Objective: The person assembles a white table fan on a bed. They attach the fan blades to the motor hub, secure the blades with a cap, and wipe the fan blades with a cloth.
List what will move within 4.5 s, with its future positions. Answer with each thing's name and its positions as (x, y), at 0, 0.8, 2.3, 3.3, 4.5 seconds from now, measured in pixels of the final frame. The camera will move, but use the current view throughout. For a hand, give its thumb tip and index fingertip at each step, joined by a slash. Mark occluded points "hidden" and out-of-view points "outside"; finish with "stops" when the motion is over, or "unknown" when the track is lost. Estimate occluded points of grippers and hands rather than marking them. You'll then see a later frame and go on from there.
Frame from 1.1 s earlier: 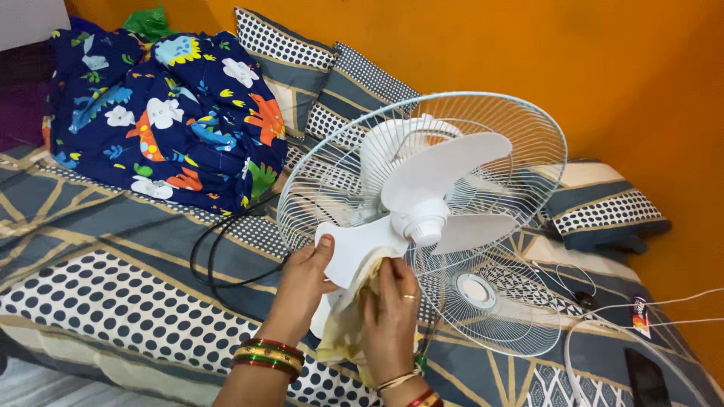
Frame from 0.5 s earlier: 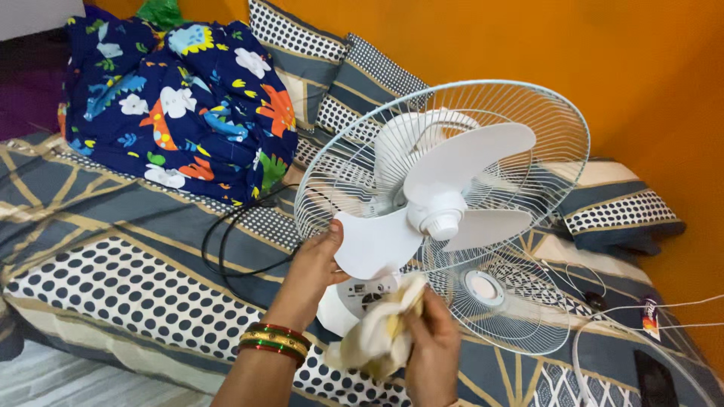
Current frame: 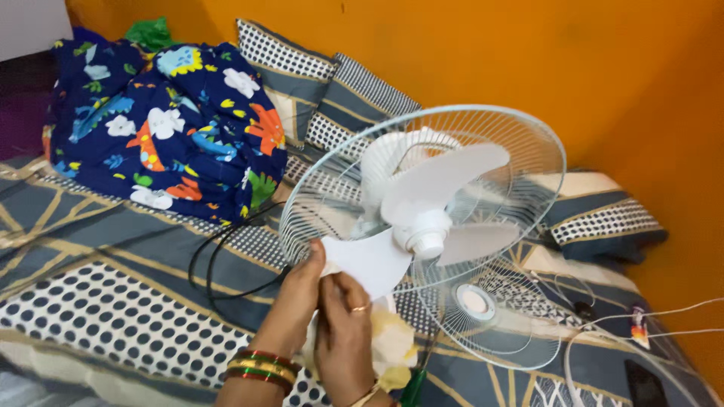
white and yellow cloth: (385, 345) (399, 335) (388, 328) (386, 316) (441, 325)
white three-blade fan propeller: (423, 231) (407, 224) (417, 231) (421, 222) (423, 237)
left hand: (313, 244)/(341, 261) (337, 268)/(337, 257) (338, 261)/(334, 248) (347, 259)/(341, 240) (306, 250)/(300, 243)
right hand: (329, 313)/(327, 279) (423, 269)/(419, 228) (410, 257)/(446, 242) (417, 240)/(434, 257) (516, 309)/(483, 283)

